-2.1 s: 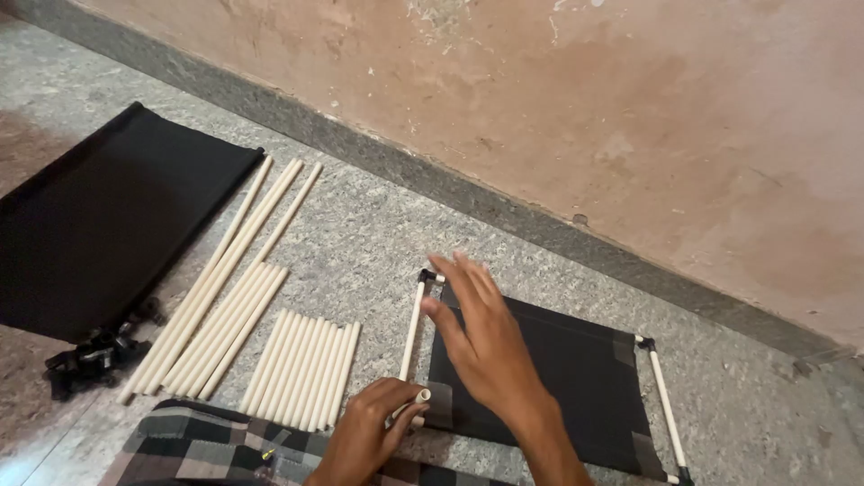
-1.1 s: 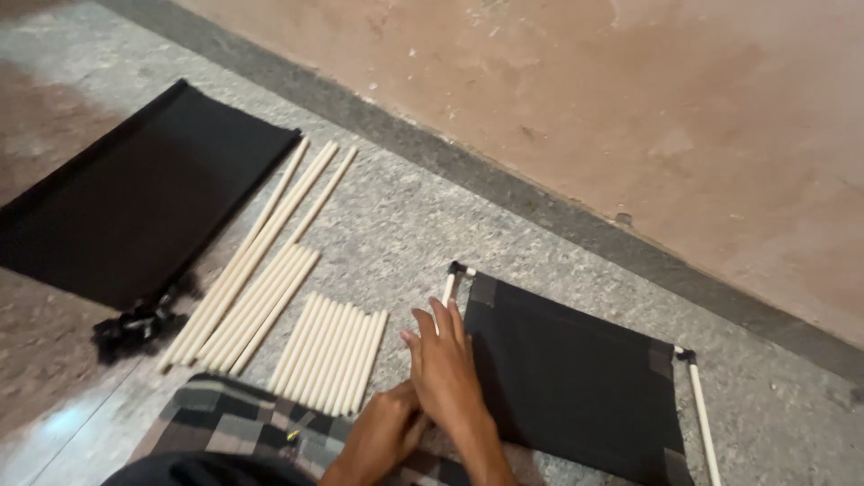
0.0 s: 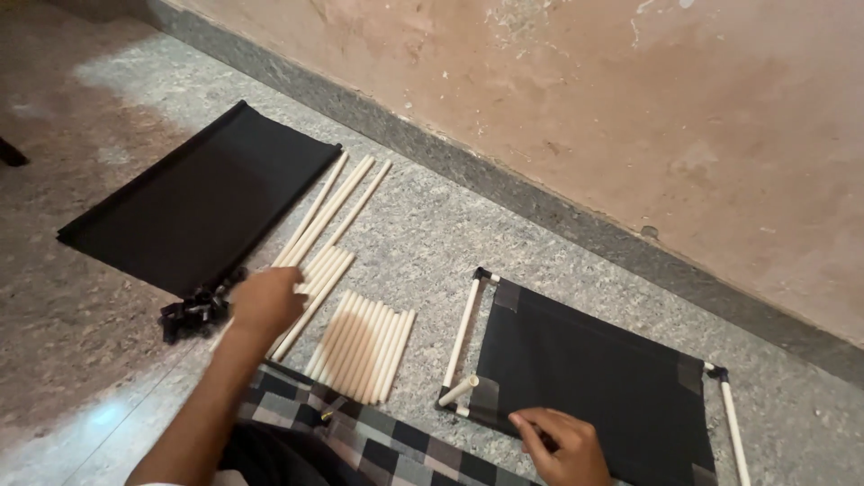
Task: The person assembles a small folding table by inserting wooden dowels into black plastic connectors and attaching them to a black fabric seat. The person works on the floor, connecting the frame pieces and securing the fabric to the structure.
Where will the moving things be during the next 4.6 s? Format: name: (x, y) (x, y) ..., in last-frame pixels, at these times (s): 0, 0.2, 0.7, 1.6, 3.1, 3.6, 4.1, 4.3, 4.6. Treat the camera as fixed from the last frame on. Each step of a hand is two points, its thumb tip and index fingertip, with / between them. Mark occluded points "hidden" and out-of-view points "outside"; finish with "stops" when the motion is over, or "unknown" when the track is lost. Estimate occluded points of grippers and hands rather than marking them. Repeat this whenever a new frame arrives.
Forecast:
short cream dowel: hidden hidden hidden hidden (474, 366) (517, 403) (522, 381) (528, 294) (498, 243)
left hand: (303, 299)/(303, 285) (251, 298)/(245, 286) (248, 305)/(244, 287) (269, 303)/(261, 291) (463, 395)/(462, 388) (479, 434)/(471, 430) (480, 409)/(482, 373) (473, 402)/(478, 387) (469, 399)/(474, 387)
right hand: (520, 423)/(520, 417) (505, 427)/(506, 420) (496, 423)/(496, 421) (494, 429)/(494, 425) (503, 424)/(512, 383) (520, 410)/(519, 411) (533, 377)/(534, 372) (535, 293)/(539, 286) (509, 243)/(513, 236)

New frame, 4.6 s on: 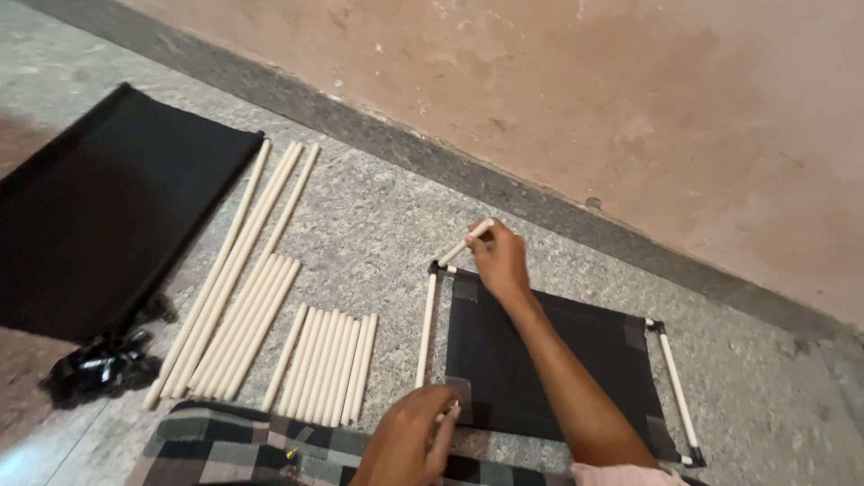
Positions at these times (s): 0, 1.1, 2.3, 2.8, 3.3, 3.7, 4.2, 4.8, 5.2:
short cream dowel: hidden hidden hidden hidden hidden (436, 406) (444, 400) (442, 382) (430, 374)
short cream dowel: (464, 243) (444, 241) (433, 230) (433, 230) (432, 240) (458, 230) stops
black fabric panel with dowel frame: (551, 364) (551, 364) (551, 364) (551, 364) (551, 364) (551, 364) (541, 370) (538, 358) (535, 349)
left hand: (450, 415)/(454, 401) (465, 419)/(459, 420) (467, 409)/(460, 421) (457, 411)/(455, 419) (451, 402)/(444, 419) (451, 426)/(440, 398) (429, 412)/(418, 389) (422, 397)/(418, 379) (414, 397)/(401, 387)
right hand: (471, 238)/(473, 230) (456, 243)/(457, 235) (454, 120)/(482, 101) (415, 167)/(448, 137) (412, 181)/(433, 169) (491, 285)/(497, 256) (564, 409)/(562, 386) (523, 434)/(527, 422) (516, 417)/(517, 402)

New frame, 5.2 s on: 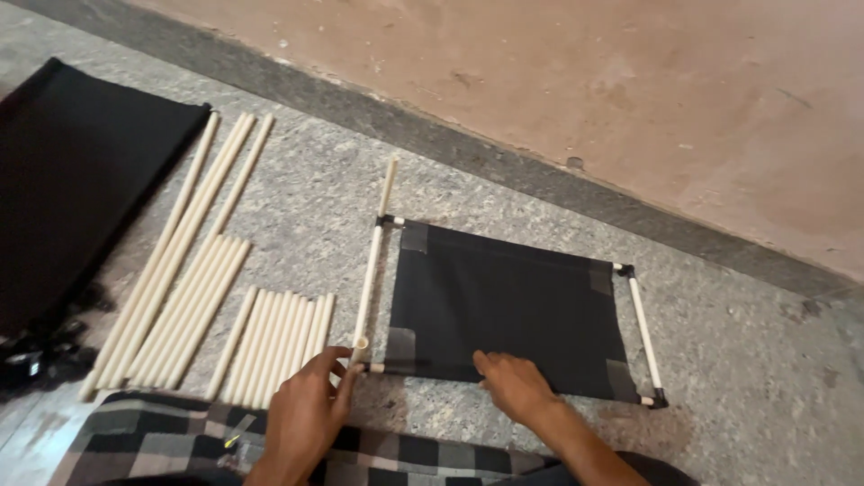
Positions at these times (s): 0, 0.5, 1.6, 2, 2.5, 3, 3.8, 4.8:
left hand: (357, 373)/(346, 363) (360, 415)/(344, 414) (361, 423)/(352, 412) (355, 422)/(348, 415) (348, 430)/(343, 417) (66, 344)/(54, 330) (72, 349)/(69, 345) (287, 309)/(289, 288)
right hand: (482, 385)/(483, 370) (472, 397)/(483, 384) (488, 383)/(491, 362) (482, 386)/(489, 367) (481, 390)/(484, 373) (479, 385)/(480, 370) (474, 388)/(475, 372) (416, 345)/(418, 320)

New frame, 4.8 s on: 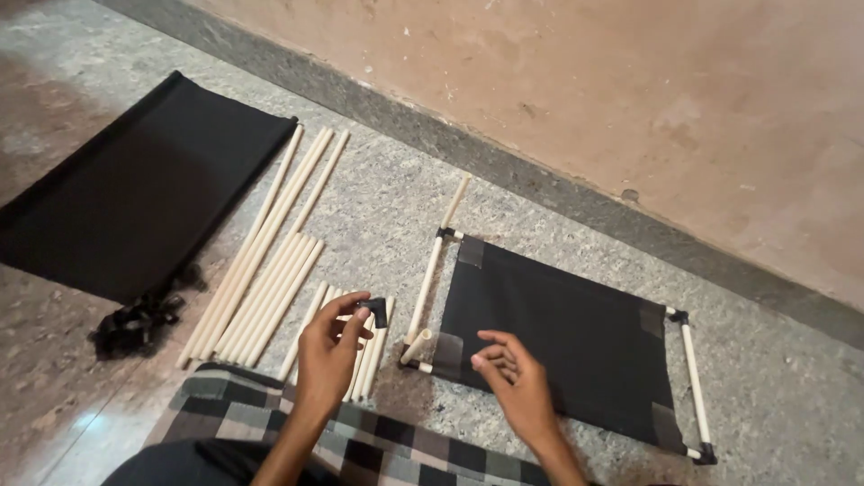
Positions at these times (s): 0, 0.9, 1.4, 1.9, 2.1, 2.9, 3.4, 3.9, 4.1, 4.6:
black plastic connector: (374, 311) (359, 318) (311, 307) (308, 298) (318, 301) (322, 300) (319, 288) (320, 286) (323, 289) (328, 286)
left hand: (367, 313)/(369, 294) (345, 311)/(337, 327) (303, 301)/(297, 299) (301, 291)/(296, 294) (309, 293)/(298, 307) (323, 286)/(308, 304) (322, 290)/(305, 294) (320, 299)/(306, 285) (322, 298)/(310, 296) (330, 297)/(321, 285)
right hand: (476, 362)/(478, 338) (464, 364)/(463, 349) (449, 366)/(451, 348) (444, 370)/(446, 349) stops

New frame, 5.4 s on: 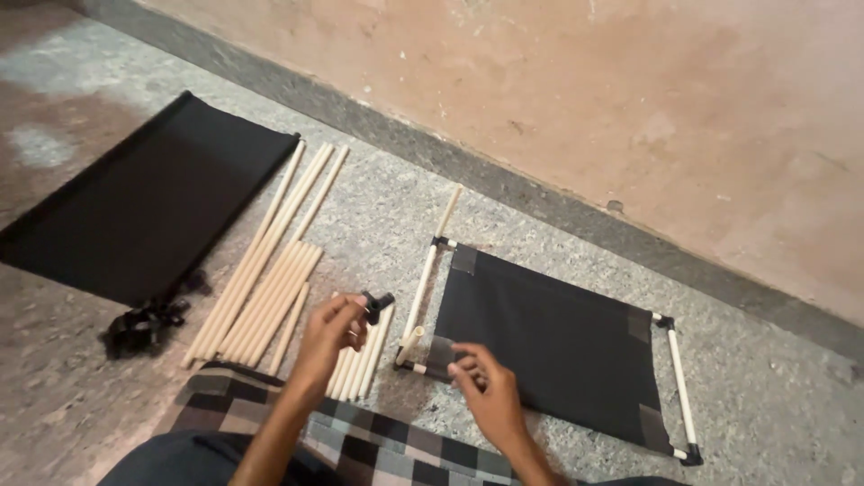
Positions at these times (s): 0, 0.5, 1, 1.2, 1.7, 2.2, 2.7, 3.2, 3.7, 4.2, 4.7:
black plastic connector: (375, 305) (397, 339) (450, 307) (435, 311) (431, 319) (431, 321) (428, 320) (428, 321) (427, 321) hidden hidden
left hand: (361, 301)/(367, 316) (385, 324)/(392, 344) (394, 313)/(398, 317) (410, 334)/(409, 320) (413, 339)/(415, 323) (413, 340)/(415, 318) (417, 341)/(416, 321) (419, 342)/(417, 321) (416, 342)/(415, 323) (410, 342)/(411, 328) (408, 342)/(408, 330)
right hand: (451, 367)/(451, 347) (409, 347)/(406, 319) (461, 319)/(464, 305) (452, 325)/(455, 309) (447, 331)/(449, 313) (444, 334)/(446, 317) (442, 334)/(442, 318) (441, 334)/(442, 317) (407, 217)/(418, 188) (359, 272)/(386, 246) (354, 290)/(388, 281)

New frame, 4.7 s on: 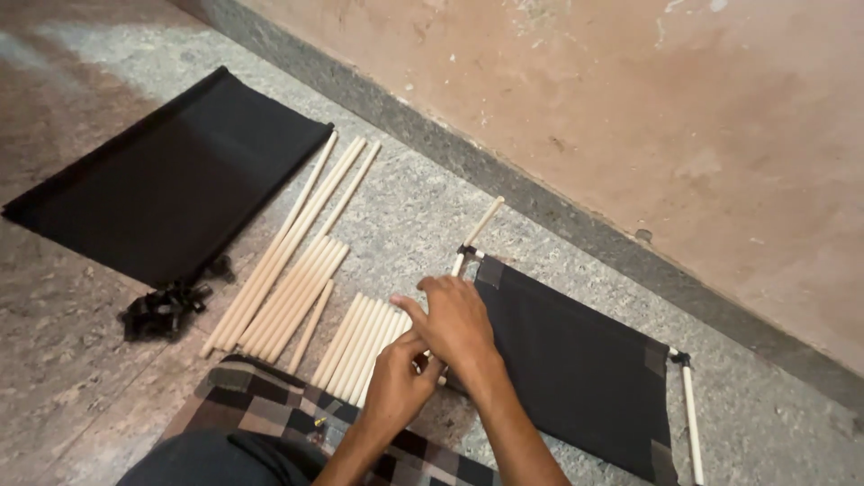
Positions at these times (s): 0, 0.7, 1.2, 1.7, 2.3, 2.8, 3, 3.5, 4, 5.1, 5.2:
left hand: (440, 358)/(440, 345) (441, 361)/(446, 345) (439, 360)/(447, 347) (438, 373)/(438, 352) (429, 373)/(416, 363) (237, 308)/(231, 300) (222, 306)/(217, 295) (200, 304)/(190, 295) (203, 313)/(184, 309) (497, 467)/(494, 445) (499, 457)/(497, 435)
right hand: (393, 300)/(423, 292) (445, 342)/(456, 318) (441, 342)/(448, 320) (445, 375)/(493, 309) (499, 483)/(497, 450) (494, 485)/(490, 451) (493, 485)/(489, 452) outside/(484, 451) outside/(487, 448) (522, 430)/(505, 419) (525, 423)/(507, 415)

